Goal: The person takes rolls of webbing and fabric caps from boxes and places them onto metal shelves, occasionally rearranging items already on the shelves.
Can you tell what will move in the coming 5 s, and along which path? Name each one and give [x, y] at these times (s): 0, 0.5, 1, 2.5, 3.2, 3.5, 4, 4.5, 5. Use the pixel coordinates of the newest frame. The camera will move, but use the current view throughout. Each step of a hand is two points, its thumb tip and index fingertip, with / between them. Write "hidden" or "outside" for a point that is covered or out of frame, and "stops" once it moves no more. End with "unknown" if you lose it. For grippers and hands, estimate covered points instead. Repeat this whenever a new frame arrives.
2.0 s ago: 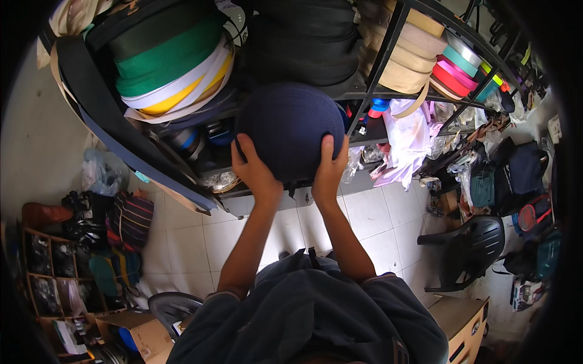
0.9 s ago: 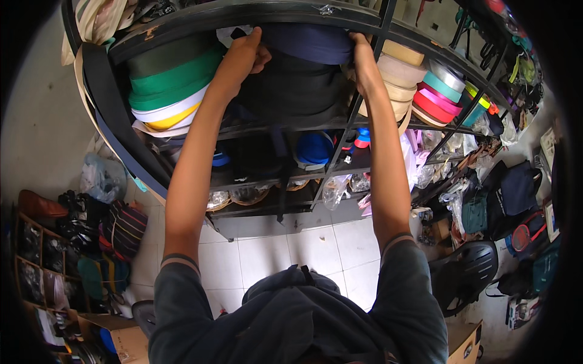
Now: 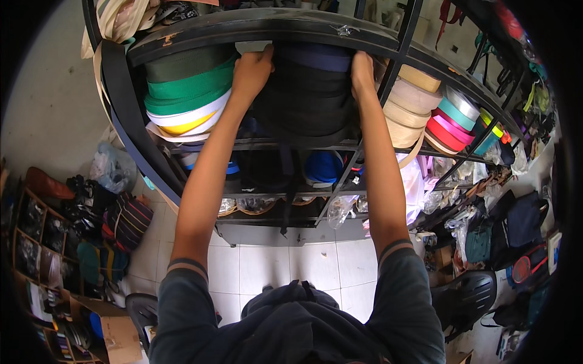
left hand: [273, 45]/[269, 68] [264, 171]/[269, 177] [221, 354]/[233, 354] unknown
right hand: [364, 43]/[356, 47] [351, 139]/[352, 121] [254, 292]/[247, 291] outside outside outside [95, 354]/[97, 352] [82, 338]/[88, 334] [99, 338]/[101, 336]

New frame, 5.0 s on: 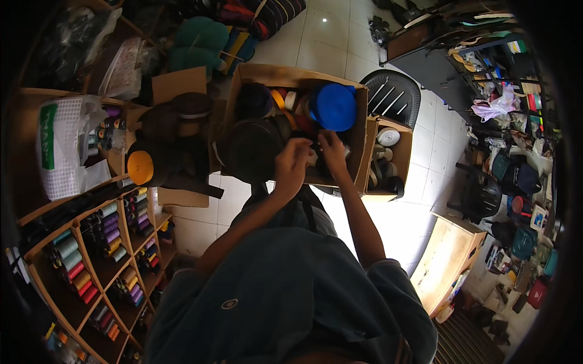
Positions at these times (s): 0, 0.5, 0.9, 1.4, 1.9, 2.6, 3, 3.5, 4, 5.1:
bright blue webbing roll: [334, 107] [332, 107] [329, 110] [327, 130] [303, 137] [202, 129] [244, 156] stops
left hand: [304, 149]/[306, 142] [315, 108]/[306, 112] [319, 109]/[303, 107] [315, 129]/[302, 126] [279, 136]/[263, 135] [168, 139]/[166, 131] [224, 150]/[215, 149] [225, 146]/[215, 149] [229, 146]/[212, 146] [329, 131]/[321, 125]
right hand: [319, 136]/[320, 131] [337, 114]/[344, 103] [334, 115]/[342, 105] [351, 119]/[343, 118] [318, 178]/[311, 158] [334, 148]/[329, 137] [333, 167]/[330, 157] [357, 176]/[356, 166] [368, 159]/[374, 152] [298, 187]/[293, 181]

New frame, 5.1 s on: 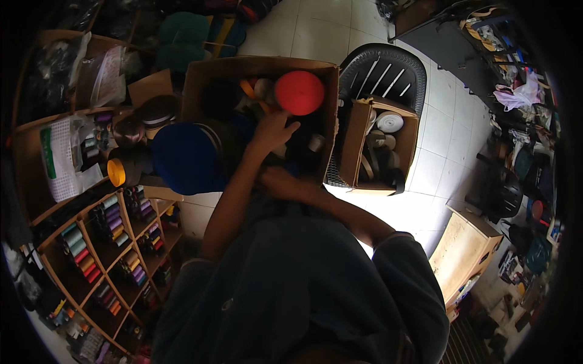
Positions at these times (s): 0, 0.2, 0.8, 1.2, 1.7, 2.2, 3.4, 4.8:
small bright red webbing roll: [300, 92] [300, 92] [302, 92] [313, 111] [330, 131] [336, 135] [330, 139] [329, 142]
white webbing roll: hidden hidden hidden [294, 91] [296, 93] [269, 115] [247, 109] [249, 106]
left hand: [296, 121]/[290, 115] [294, 110]/[288, 106] [287, 99]/[280, 93] [281, 101]/[276, 101] [294, 93]/[289, 98] [270, 114]/[262, 118] [279, 112]/[269, 106] [278, 96]/[277, 98]
right hand: [259, 184]/[257, 177] [275, 165]/[275, 158] [305, 106]/[312, 103] [329, 120]/[325, 110] [369, 132]/[344, 117] [369, 133]/[348, 120] [363, 133]/[339, 124] [361, 136]/[339, 127]

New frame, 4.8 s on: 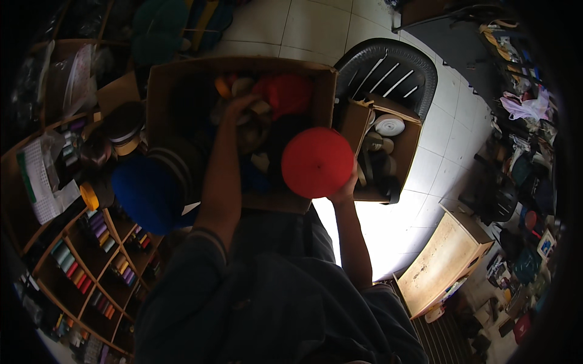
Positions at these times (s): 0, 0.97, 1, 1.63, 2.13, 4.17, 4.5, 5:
small bright red webbing roll: [317, 163] [318, 163] [318, 164] [323, 157] [320, 161] [259, 147] stops
large red webbing roll: [283, 94] [244, 118] [244, 121] [239, 192] [152, 270] [423, 316] [438, 309] [422, 305]
left hand: [261, 95]/[261, 96] [246, 120]/[235, 109] [246, 122]/[234, 110] [230, 180]/[227, 161] [148, 257]/[119, 217] [417, 338]/[444, 314] [424, 325]/[440, 304] [392, 323]/[406, 295]
right hand: [356, 155]/[331, 141] [358, 154]/[331, 139] [358, 154]/[331, 138] [353, 155]/[333, 137] [347, 156]/[329, 139] [413, 323]/[421, 316] [416, 323]/[423, 311] [415, 320]/[425, 300]

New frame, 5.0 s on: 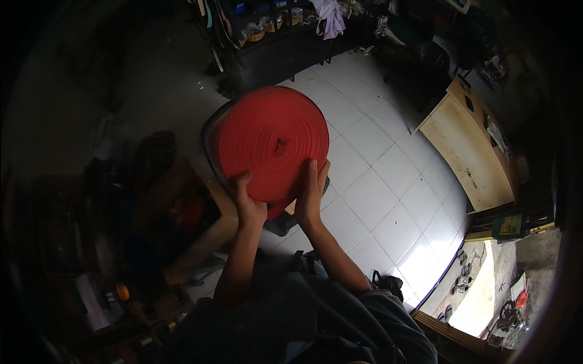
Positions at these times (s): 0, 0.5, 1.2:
large red webbing roll: [273, 145] [224, 199] [205, 201]
left hand: [247, 173]/[241, 158] [205, 216]/[203, 204] [171, 249]/[169, 244]
right hand: [321, 157]/[317, 145] [246, 181]/[247, 173] [206, 187]/[215, 184]

